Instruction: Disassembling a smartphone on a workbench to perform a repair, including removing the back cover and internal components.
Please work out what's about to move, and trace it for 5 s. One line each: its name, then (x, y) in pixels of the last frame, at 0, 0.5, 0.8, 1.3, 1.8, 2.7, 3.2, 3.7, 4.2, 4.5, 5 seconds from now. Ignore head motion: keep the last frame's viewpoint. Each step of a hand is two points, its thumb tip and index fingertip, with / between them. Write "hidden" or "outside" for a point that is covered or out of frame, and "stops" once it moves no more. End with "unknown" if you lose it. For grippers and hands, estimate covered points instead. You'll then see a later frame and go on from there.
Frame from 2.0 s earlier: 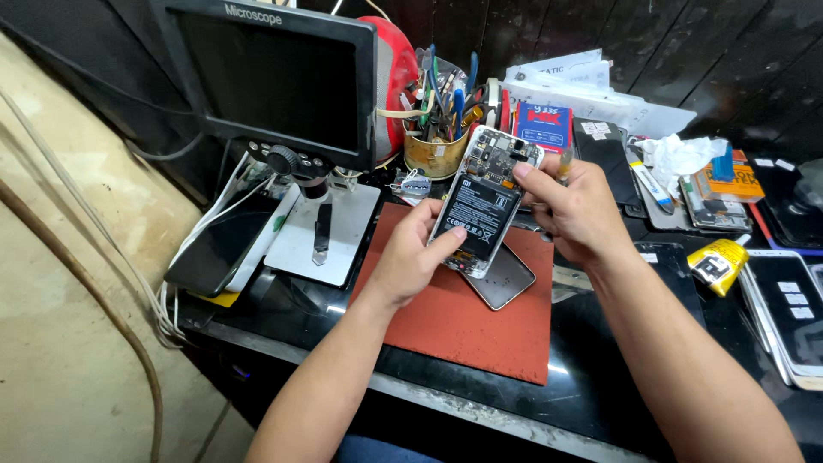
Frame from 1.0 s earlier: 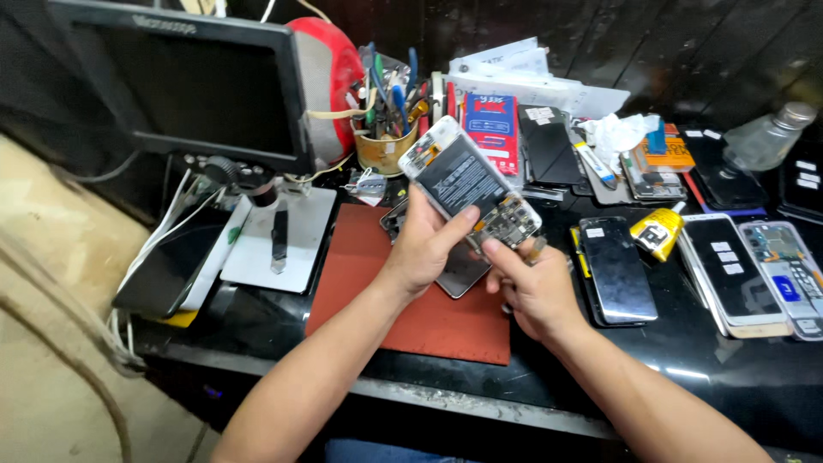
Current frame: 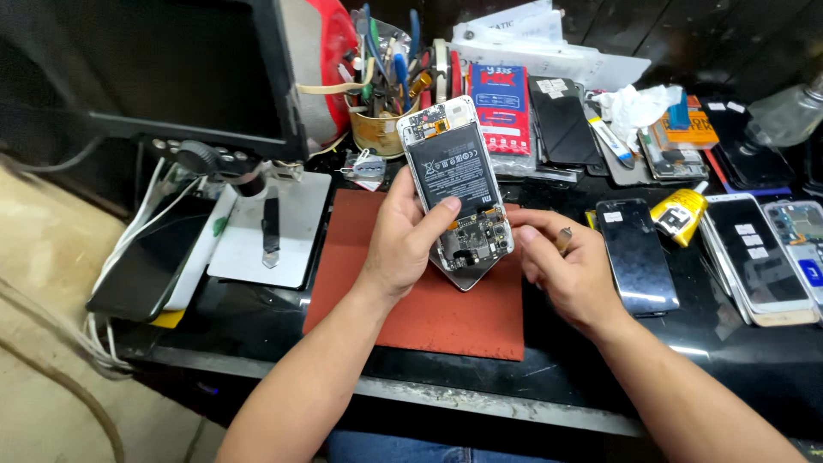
opened white smartphone with exposed battery: (455, 184) (466, 193) (474, 202) (470, 203) (471, 205) (477, 207) (471, 203) (474, 206) (483, 208) (484, 208) (471, 206)
black and brass precision screwdriver: (561, 242) (551, 251) (542, 260) (524, 260) (529, 262) (518, 261) (548, 256) (531, 264) (523, 257) (524, 255) (561, 246)
left hand: (455, 199)/(444, 163) (473, 215)/(461, 181) (483, 226)/(467, 201) (477, 222)/(462, 196) (487, 229)/(461, 206) (494, 237)/(465, 212) (486, 228)/(463, 198) (492, 235)/(467, 212) (503, 245)/(472, 216) (504, 244)/(474, 214) (479, 227)/(463, 197)
right hand: (522, 228)/(506, 217) (513, 237)/(511, 222) (515, 229)/(514, 223) (520, 227)/(515, 222) (518, 229)/(516, 223) (520, 229)/(516, 222) (531, 227)/(525, 224) (526, 231)/(523, 224) stops

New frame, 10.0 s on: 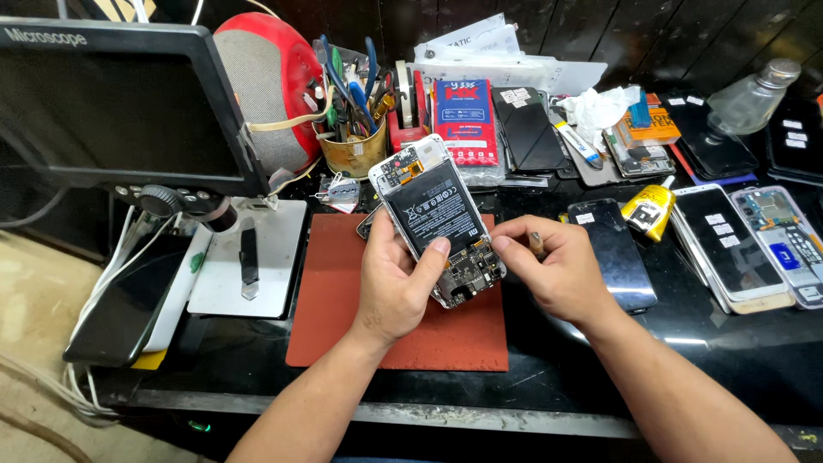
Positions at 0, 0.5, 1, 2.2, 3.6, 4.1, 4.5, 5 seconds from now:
opened white smartphone with exposed battery: (436, 220) (436, 221) (435, 220) (438, 221) (472, 284) (382, 205) (365, 202) (354, 199)
black and brass precision screwdriver: (536, 244) (534, 242) (533, 252) (529, 249) (551, 210) (505, 223) (503, 233) (507, 241)
left hand: (442, 240)/(425, 204) (443, 239)/(424, 203) (442, 241)/(424, 204) (444, 241)/(428, 206) (441, 247)/(495, 241) (338, 193)/(400, 175) (323, 187)/(375, 167) (315, 182)/(362, 163)
right hand: (500, 242)/(486, 241) (503, 242)/(489, 243) (499, 244)/(485, 243) (494, 249)/(488, 247) (519, 214)/(515, 228) (511, 231)/(500, 209) (507, 243)/(505, 216) (426, 244)/(414, 228)

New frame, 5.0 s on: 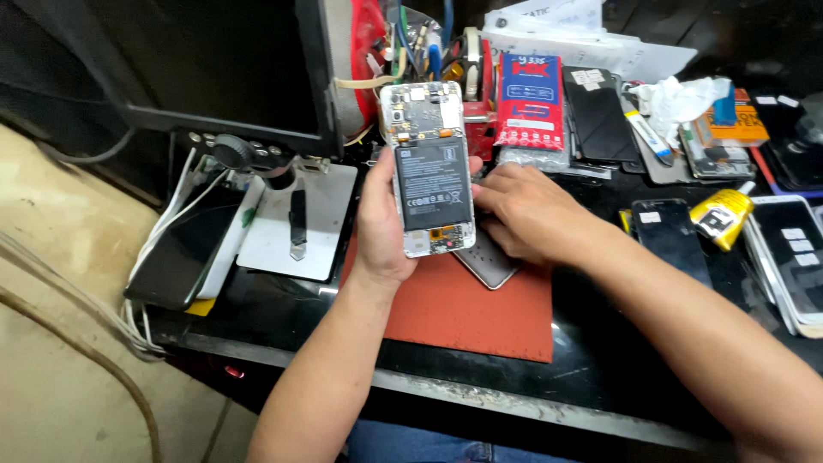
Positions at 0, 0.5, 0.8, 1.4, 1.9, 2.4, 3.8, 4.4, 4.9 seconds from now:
opened white smartphone with exposed battery: (430, 168) (430, 170) (431, 170) (513, 235) (461, 194) (488, 184) (524, 204) (515, 191) (519, 191)
black plastic speaker module: hidden hidden (492, 201) (619, 196) (580, 237) (574, 244) (524, 275) (538, 262) (537, 261)
left hand: (393, 147)/(442, 132) (396, 151)/(448, 138) (397, 148)/(447, 137) (503, 210)/(534, 197) (434, 174)/(486, 166) (463, 194)/(489, 168) (507, 280)/(523, 186) (512, 273)/(514, 180) (526, 265)/(526, 187)
right hand: (484, 223)/(474, 205) (482, 223)/(476, 208) (489, 209)/(477, 205) (623, 224)/(630, 183) (588, 258)/(584, 239) (586, 257)/(586, 246) (549, 288)/(522, 276) (570, 257)/(557, 269) (538, 263)/(561, 286)

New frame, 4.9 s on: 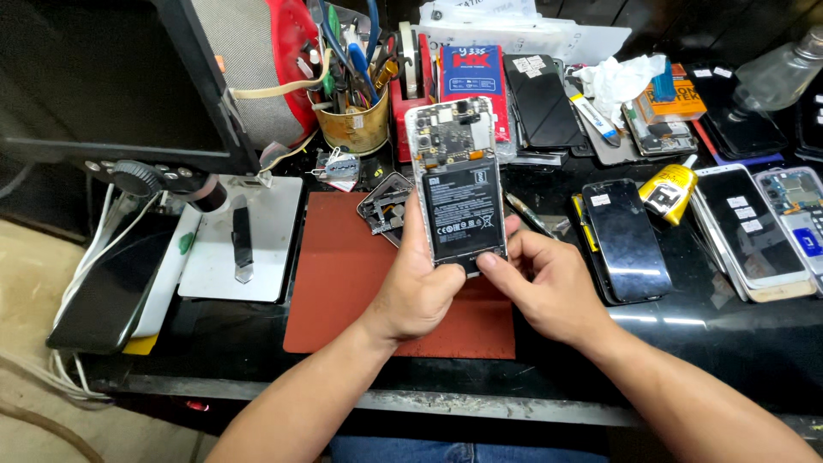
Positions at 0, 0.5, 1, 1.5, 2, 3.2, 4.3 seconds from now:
opened white smartphone with exposed battery: (458, 188) (418, 174) (385, 162) (366, 156) (370, 159) (458, 204) (454, 202)
black and brass precision screwdriver: (531, 219) (531, 219) (531, 219) (528, 222) (485, 274) (527, 250) (517, 254)
black plastic speaker module: (471, 261) (436, 242) (410, 230) (394, 225) (397, 228) (456, 275) (457, 270)
left hand: (470, 264)/(461, 183) (428, 223)/(413, 155) (396, 202)/(379, 139) (369, 187)/(359, 138) (374, 189)/(366, 142) (463, 224)/(472, 211) (458, 217)/(466, 223)
right hand: (488, 259)/(513, 279) (512, 272)/(509, 269) (640, 360)/(638, 398) (541, 234)/(521, 212) (481, 278)/(468, 261) (520, 252)/(514, 237) (514, 255)/(509, 247)

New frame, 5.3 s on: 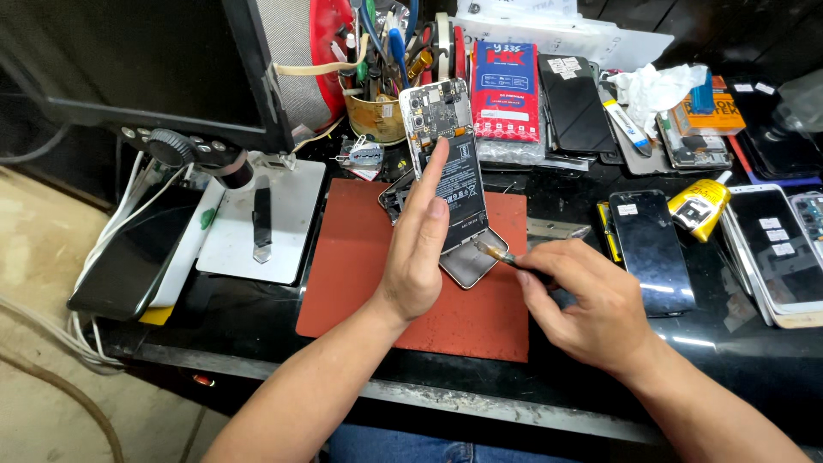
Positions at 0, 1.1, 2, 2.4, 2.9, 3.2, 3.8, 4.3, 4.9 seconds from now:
opened white smartphone with exposed battery: (445, 165) (464, 169) (444, 163) (448, 165) (475, 169) (475, 171) (474, 168) (462, 172) (484, 194)
black and brass precision screwdriver: (525, 268) (512, 264) (514, 281) (514, 277) (518, 280) (512, 274) (505, 270) (524, 270) (551, 260)
black plastic speaker module: (464, 230) (475, 230) (463, 231) (468, 232) (484, 228) (486, 228) (483, 230) (481, 238) (492, 265)
left hand: (440, 206)/(443, 146) (457, 225)/(471, 160) (435, 209)/(438, 144) (442, 218)/(449, 149) (470, 237)/(480, 165) (473, 237)/(483, 167) (473, 236)/(477, 165) (461, 219)/(472, 164) (496, 235)/(504, 225)
right hand: (523, 271)/(517, 262) (517, 270)/(509, 234) (505, 281)/(499, 265) (503, 276)/(495, 261) (497, 281)/(494, 254) (501, 281)/(499, 251) (507, 282)/(502, 260) (523, 275)/(515, 255) (547, 265)/(542, 248)

